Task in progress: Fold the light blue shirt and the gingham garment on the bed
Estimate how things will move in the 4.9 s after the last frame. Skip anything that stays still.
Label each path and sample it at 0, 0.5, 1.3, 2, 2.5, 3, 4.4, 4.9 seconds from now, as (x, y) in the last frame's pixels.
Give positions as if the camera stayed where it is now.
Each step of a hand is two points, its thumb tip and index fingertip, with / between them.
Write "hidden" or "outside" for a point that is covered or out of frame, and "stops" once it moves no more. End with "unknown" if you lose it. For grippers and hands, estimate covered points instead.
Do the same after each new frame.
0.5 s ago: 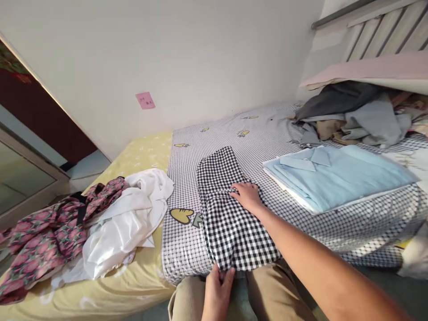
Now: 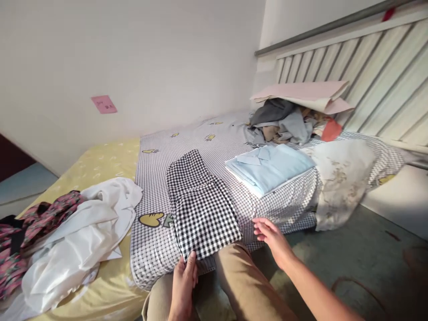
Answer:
black and white gingham garment: (199, 205) (200, 205) (201, 206) (213, 231) (216, 237) (220, 244) (206, 212) (206, 212)
right hand: (257, 220)/(254, 222) (238, 243)/(237, 234) (235, 240)/(234, 235) (255, 259)/(255, 262) (277, 247)/(273, 240) (196, 232)/(190, 226) (197, 229)/(188, 219) (197, 225)/(186, 215)

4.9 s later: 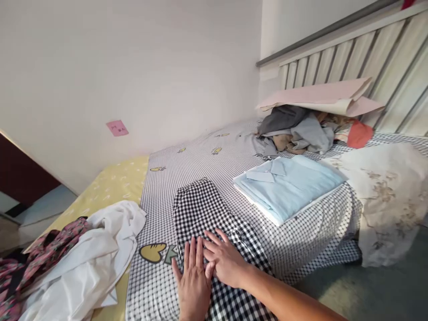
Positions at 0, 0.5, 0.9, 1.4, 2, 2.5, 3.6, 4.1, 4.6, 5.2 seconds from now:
black and white gingham garment: (215, 248) (215, 248) (215, 248) (217, 237) (218, 226) (220, 230) (215, 227) stops
right hand: (204, 262)/(191, 247) (237, 228)/(228, 212) (204, 246)/(198, 234) (208, 246)/(199, 234) (209, 247)/(202, 237) (209, 243)/(209, 245) (204, 243)/(197, 233) stops

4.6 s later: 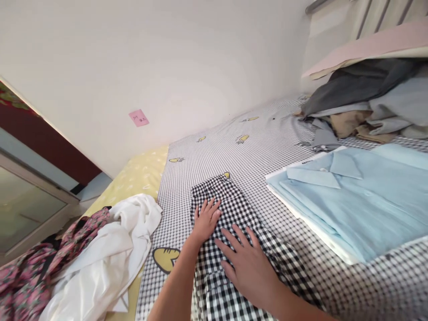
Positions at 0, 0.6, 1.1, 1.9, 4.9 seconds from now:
black and white gingham garment: (242, 251) (242, 251) (242, 251) outside hidden
left hand: (219, 211)/(220, 202) (168, 303)/(169, 297) outside outside unknown
right hand: (219, 261)/(213, 241) (222, 260)/(215, 241) (224, 260)/(218, 241) (225, 260)/(220, 240) outside

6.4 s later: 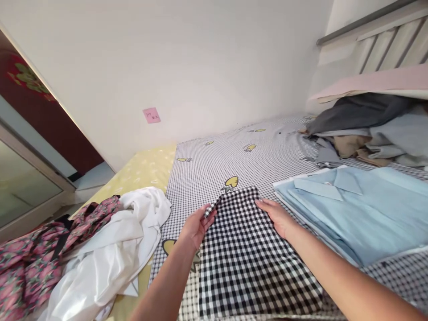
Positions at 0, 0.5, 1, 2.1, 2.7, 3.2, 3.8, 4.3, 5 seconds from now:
left hand: (205, 208)/(206, 204) (231, 234)/(231, 217) (233, 235)/(230, 218) (232, 234)/(227, 217) (237, 233)/(228, 218) (227, 220)/(222, 207) (217, 218)/(208, 208) (202, 259)/(200, 241) (186, 266)/(186, 249)
right hand: (252, 200)/(253, 199) (225, 215)/(219, 204) (224, 207)/(224, 198) (280, 288)/(269, 260) (233, 222)/(230, 209) (232, 217)/(230, 204) unknown

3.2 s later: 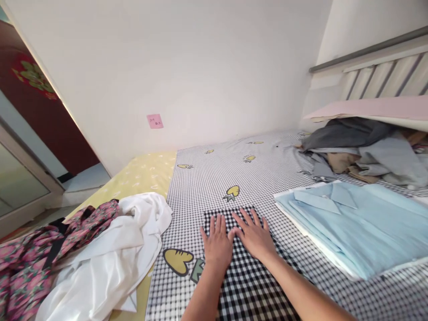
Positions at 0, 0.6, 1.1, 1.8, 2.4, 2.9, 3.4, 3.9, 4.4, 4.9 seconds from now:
left hand: (231, 229)/(225, 216) (220, 227)/(210, 216) (205, 270)/(202, 251) (189, 278)/(187, 259) (187, 279)/(187, 261) (184, 284)/(186, 265) (183, 288)/(183, 267) outside/(203, 294) outside (218, 302)/outside

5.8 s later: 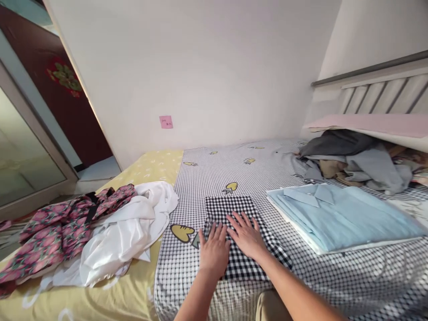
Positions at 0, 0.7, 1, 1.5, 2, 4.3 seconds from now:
black and white gingham garment: (239, 239) (239, 239) (239, 239) (239, 239) (239, 239) (271, 247)
left hand: (224, 238)/(229, 225) (224, 235)/(221, 222) (222, 236)/(221, 222) (222, 236)/(219, 222) (221, 235)/(219, 221) (219, 251)/(233, 239)
right hand: (228, 228)/(227, 216) (274, 255)/(268, 238) (221, 227)/(216, 215) (211, 206)/(211, 199) (242, 214)/(243, 205) unknown

